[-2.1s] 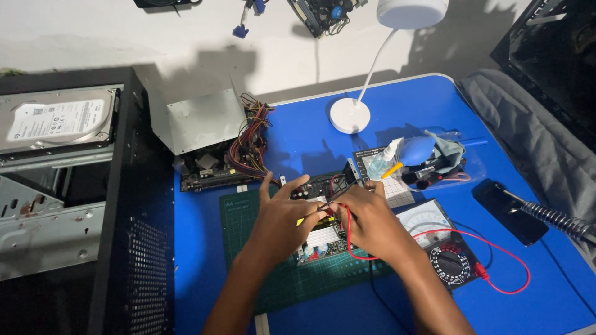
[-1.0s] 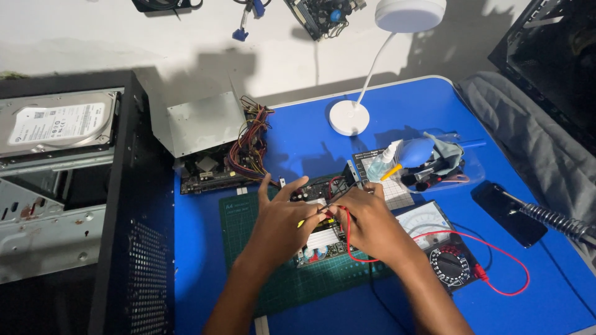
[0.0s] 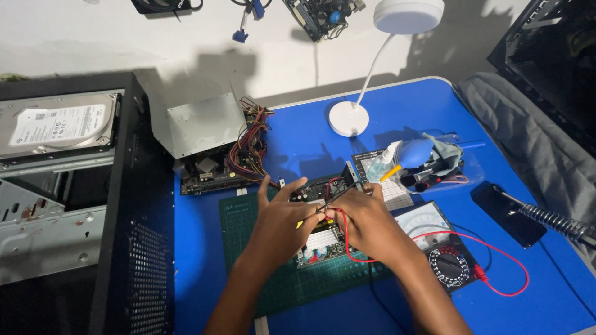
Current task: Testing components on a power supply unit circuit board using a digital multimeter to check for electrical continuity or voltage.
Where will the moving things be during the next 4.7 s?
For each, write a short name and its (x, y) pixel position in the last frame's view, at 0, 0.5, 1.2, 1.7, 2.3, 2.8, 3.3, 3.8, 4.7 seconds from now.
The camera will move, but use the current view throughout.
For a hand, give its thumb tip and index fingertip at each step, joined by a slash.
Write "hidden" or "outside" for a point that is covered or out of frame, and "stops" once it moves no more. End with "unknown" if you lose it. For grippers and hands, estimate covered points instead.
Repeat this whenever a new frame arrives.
red multimeter probe: (336, 210) (337, 211) (340, 206) (338, 210) (342, 217) (344, 222) (344, 225) (344, 228) (342, 223)
right hand: (330, 215)/(327, 216) (328, 214)/(328, 217) (333, 208)/(330, 214) (333, 211)/(332, 219) (332, 210)/(336, 221) (333, 214)/(337, 228) (332, 215)/(328, 228) (332, 219)/(331, 227) (331, 216)/(336, 229)

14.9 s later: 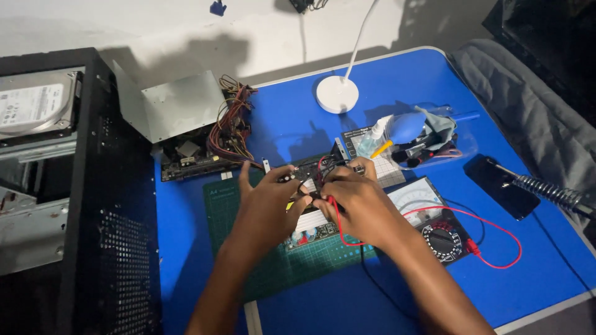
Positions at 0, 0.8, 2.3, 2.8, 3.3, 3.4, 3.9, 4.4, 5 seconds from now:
red multimeter probe: (331, 200) (338, 195) (338, 196) (337, 196) (334, 199) (335, 199) (335, 200) (338, 181) (377, 174)
black multimeter probe: (299, 190) (301, 191) (301, 191) (302, 191) (300, 191) (301, 191) (301, 186) (318, 183) (366, 176)
left hand: (305, 201)/(303, 191) (307, 201)/(305, 185) (304, 201)/(304, 190) (308, 201)/(306, 191) (310, 198)/(306, 192) (309, 197)/(307, 193) (315, 189)/(309, 189) (330, 191)/(326, 186) (389, 193)/(381, 184)
right hand: (320, 200)/(326, 203) (327, 194)/(332, 204) (323, 197)/(328, 201) (320, 199)/(327, 199) (317, 199)/(326, 201) (319, 198)/(327, 199) (330, 199)/(334, 199) (343, 192)/(336, 187) (387, 197)/(379, 185)

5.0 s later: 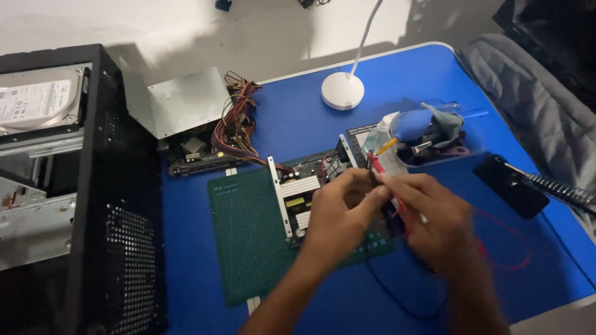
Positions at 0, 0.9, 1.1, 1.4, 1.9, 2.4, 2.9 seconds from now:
red multimeter probe: (381, 170) (454, 185) (450, 184) (449, 183) (453, 185) (454, 187) hidden
black multimeter probe: (370, 172) (413, 189) (412, 189) (415, 192) (420, 204) (409, 218) hidden
left hand: (393, 190)/(385, 181) (402, 213)/(404, 185) (397, 212)/(400, 188) (405, 215)/(403, 172) (404, 207)/(413, 164) (404, 233)/(395, 180) (320, 220)/(312, 195)
right hand: (391, 193)/(382, 182) (467, 196)/(464, 192) (460, 201)/(459, 196) (457, 202)/(458, 198) (452, 197)/(457, 198) (460, 187)/(458, 200) (408, 195)/(414, 184)

